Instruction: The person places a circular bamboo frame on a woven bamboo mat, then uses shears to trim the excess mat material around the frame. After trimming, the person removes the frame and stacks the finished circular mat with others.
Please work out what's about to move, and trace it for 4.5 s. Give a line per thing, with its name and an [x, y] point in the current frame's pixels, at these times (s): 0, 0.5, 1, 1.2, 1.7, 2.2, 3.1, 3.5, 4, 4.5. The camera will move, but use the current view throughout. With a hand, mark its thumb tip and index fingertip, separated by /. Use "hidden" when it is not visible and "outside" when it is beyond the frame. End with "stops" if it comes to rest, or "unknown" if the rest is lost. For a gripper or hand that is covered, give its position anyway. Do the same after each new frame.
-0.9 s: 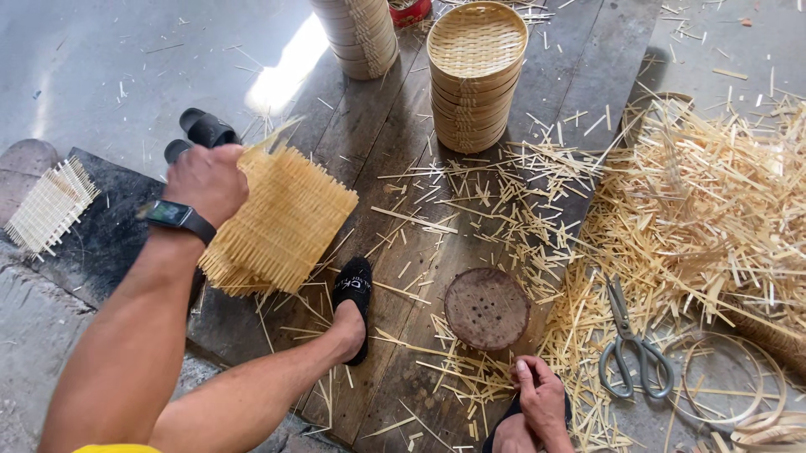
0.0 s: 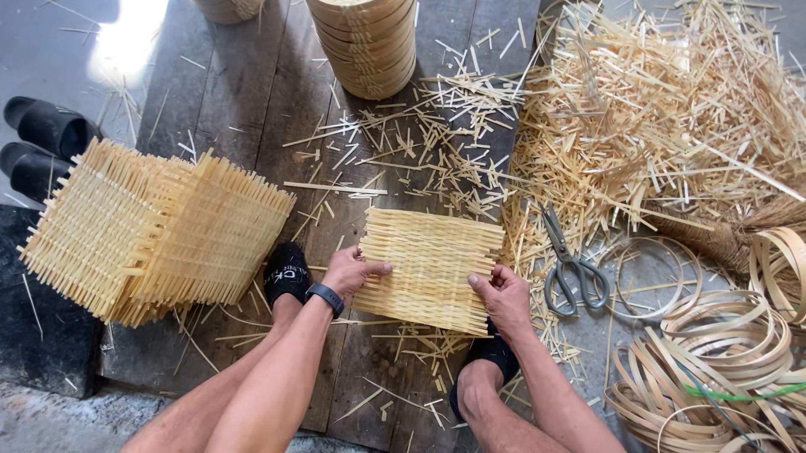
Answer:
square woven bamboo mat: [428, 271] [439, 259] [457, 276] stops
circular bamboo frame ring: [652, 279] [652, 279] [664, 285] [573, 255] [517, 310] [527, 326] [511, 254] [504, 265] [494, 228] [477, 229]
left hand: [388, 268]/[380, 256] [393, 260]/[368, 238] [357, 232]/[334, 213] [445, 233]/[453, 224] [486, 274]/[512, 289] [487, 298]/[514, 307] [421, 234]/[460, 252] [449, 221]/[444, 251] [405, 209]/[428, 229] [401, 203]/[413, 223]
right hand: [472, 279]/[475, 273] [549, 267]/[558, 260] [634, 297]/[637, 286] [593, 300]/[589, 306] [477, 363]/[497, 344] [530, 334]/[543, 315] [564, 286]/[548, 260] [600, 259]/[550, 278] [592, 260]/[548, 285] [548, 259]/[522, 265]

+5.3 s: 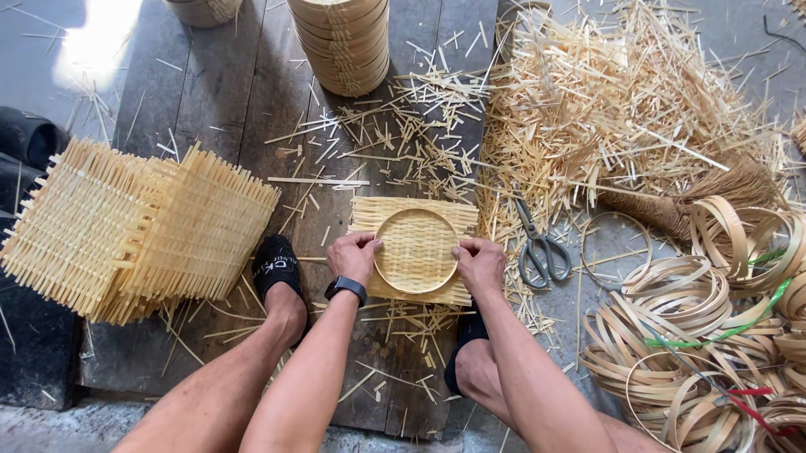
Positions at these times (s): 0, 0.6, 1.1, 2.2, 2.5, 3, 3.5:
square woven bamboo mat: [414, 250] [414, 250] [414, 250] [430, 231] [420, 245] [415, 252] [419, 260]
left hand: [378, 242]/[371, 234] [382, 242]/[375, 237] [378, 243]/[375, 239] [414, 206]/[416, 201] [417, 205]/[415, 204] [414, 207]/[410, 214] [422, 224]/[416, 214]
right hand: [456, 248]/[461, 244] [461, 249]/[466, 245] [458, 252]/[462, 245] [400, 277]/[404, 229] [422, 213]/[420, 197] [427, 207]/[422, 212] [462, 208]/[455, 211]

